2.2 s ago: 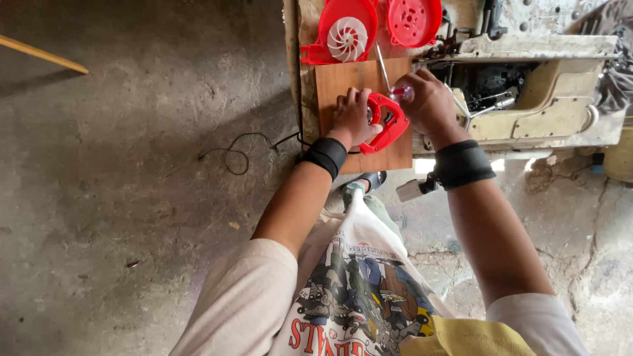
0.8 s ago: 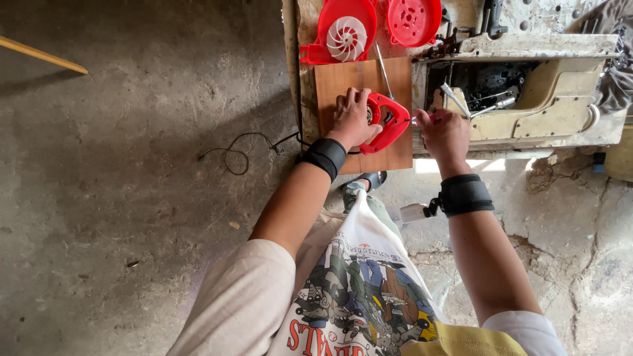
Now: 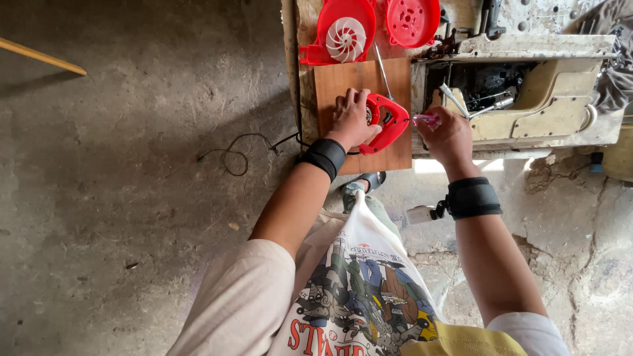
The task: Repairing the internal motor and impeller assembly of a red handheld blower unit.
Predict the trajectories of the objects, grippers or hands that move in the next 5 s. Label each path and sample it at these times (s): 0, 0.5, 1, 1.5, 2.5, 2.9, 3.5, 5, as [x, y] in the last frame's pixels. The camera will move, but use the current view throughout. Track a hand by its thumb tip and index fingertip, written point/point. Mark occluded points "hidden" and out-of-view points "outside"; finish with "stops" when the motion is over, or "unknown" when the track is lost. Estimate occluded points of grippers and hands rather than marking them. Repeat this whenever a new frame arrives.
pink-handled screwdriver: [424, 119] [419, 124] [405, 149] [399, 147] [400, 147] [400, 146] [393, 149] [390, 142]
left hand: [377, 131]/[369, 91] [378, 131]/[369, 91] [380, 130]/[370, 91] [381, 126]/[368, 93] [380, 126]/[365, 93] [381, 127]/[365, 93] [381, 128]/[365, 91] [384, 124]/[356, 96]
right hand: [418, 121]/[427, 117] [424, 125]/[415, 121] [401, 153]/[405, 147] [391, 150]/[399, 143] [392, 148]/[400, 146] [391, 146]/[402, 149] [391, 143]/[402, 159] [379, 143]/[393, 145]

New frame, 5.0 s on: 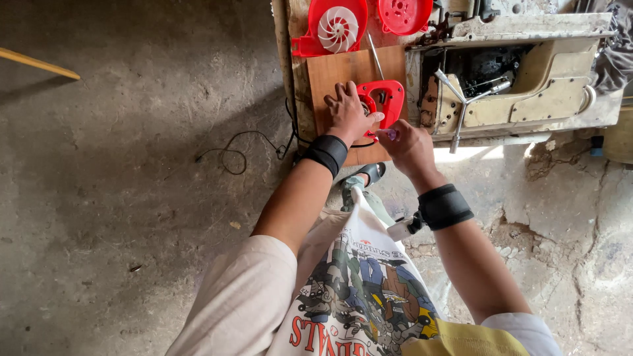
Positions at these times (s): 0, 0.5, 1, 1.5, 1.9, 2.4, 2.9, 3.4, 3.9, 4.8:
pink-handled screwdriver: [389, 133] [379, 132] [427, 144] [418, 127] hidden hidden hidden hidden hidden [462, 135]
red blower motor housing with cord: [372, 108] [372, 108] [381, 110] [405, 101] [407, 100] [418, 103] [421, 101] [433, 91] stops
red blower handle cover: [390, 105] [389, 104] [395, 107] [408, 106] [412, 105] [424, 100] [476, 75] outside outside outside
left hand: [382, 116]/[353, 88] [383, 115]/[353, 86] [379, 119]/[357, 85] [377, 117]/[372, 77] [378, 120]/[374, 77] [382, 115]/[375, 74] [377, 112]/[375, 82] [343, 121]/[334, 100] [289, 146]/[277, 133] [337, 119]/[332, 99]
right hand: [377, 134]/[391, 136] [379, 143]/[372, 135] [425, 149]/[428, 138] [413, 131]/[416, 119] [397, 141]/[387, 121] [410, 142]/[401, 122] [449, 107]/[456, 82] [422, 13]/[422, 11] [419, 10]/[420, 13] [453, 140]/[458, 124]

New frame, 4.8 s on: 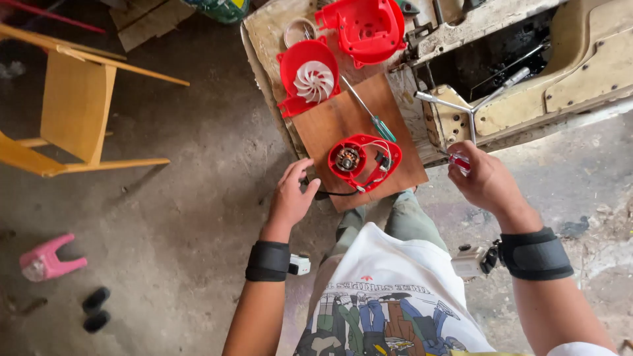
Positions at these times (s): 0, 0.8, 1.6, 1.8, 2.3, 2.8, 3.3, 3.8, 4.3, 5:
pink-handled screwdriver: [459, 161] [433, 171] [457, 131] [446, 135] [396, 125] [367, 134] [376, 134] [370, 126] [374, 135] [363, 120]
red blower motor housing with cord: [360, 162] [360, 162] [341, 166] [344, 144] [314, 124] [320, 132] [320, 133] [314, 113] stops
left hand: [318, 177]/[313, 160] [309, 210]/[293, 192] [337, 168]/[341, 124] [335, 148]/[351, 125] [336, 145]/[311, 118] [338, 143]/[316, 118] [336, 144]/[316, 115] [336, 129]/[311, 103] [339, 126]/[308, 93] [341, 124]/[319, 98]
right hand: [448, 169]/[452, 150] [426, 178]/[425, 166] [443, 137]/[454, 125] [432, 143]/[443, 129] [396, 135]/[393, 116] [366, 143]/[366, 131] [376, 146]/[376, 129] [370, 135]/[371, 121] [372, 144]/[374, 125] [359, 126]/[364, 119]

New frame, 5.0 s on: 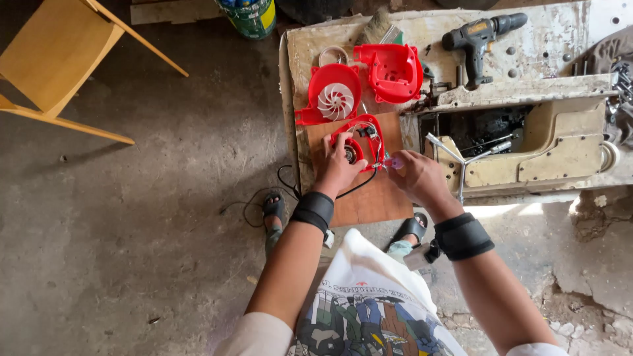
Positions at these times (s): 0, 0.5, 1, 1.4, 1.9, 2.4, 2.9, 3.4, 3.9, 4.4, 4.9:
pink-handled screwdriver: [393, 163] [391, 164] [390, 161] [392, 159] hidden hidden hidden hidden [409, 160] [394, 158] [391, 158]
right hand: [388, 168]/[393, 162] [389, 171]/[391, 164] [387, 168]/[391, 162] [386, 163]/[393, 156] [378, 157]/[392, 160] [377, 162]/[379, 153] [377, 165]/[386, 152] [386, 170]/[372, 161] [400, 163]/[405, 156] [389, 164]/[395, 155] [385, 163]/[394, 157]

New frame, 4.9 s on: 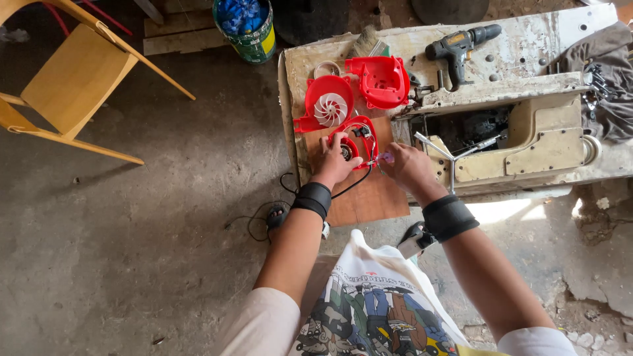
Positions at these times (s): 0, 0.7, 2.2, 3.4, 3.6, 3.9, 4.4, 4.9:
right hand: [380, 161]/[388, 156] [382, 159]/[374, 151] [373, 162]/[371, 153] [378, 161]/[388, 157] [377, 160]/[387, 158] [377, 161]/[389, 160] [376, 159]/[389, 160] [372, 162]/[371, 153]

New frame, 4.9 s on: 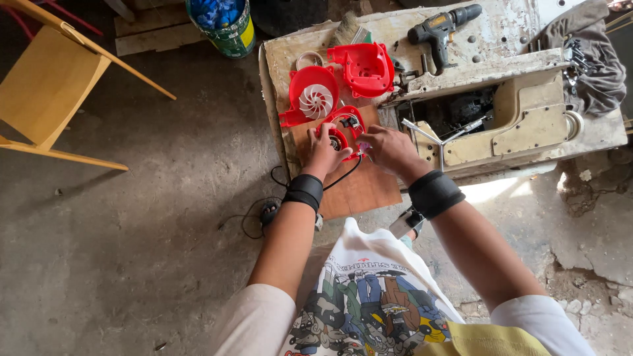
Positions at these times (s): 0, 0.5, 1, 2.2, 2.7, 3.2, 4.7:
right hand: [363, 151]/[361, 141] [367, 145]/[377, 143] [360, 147]/[379, 149] [359, 149]/[372, 144] [356, 149]/[371, 145] [354, 148]/[368, 145] [353, 153]/[361, 144]

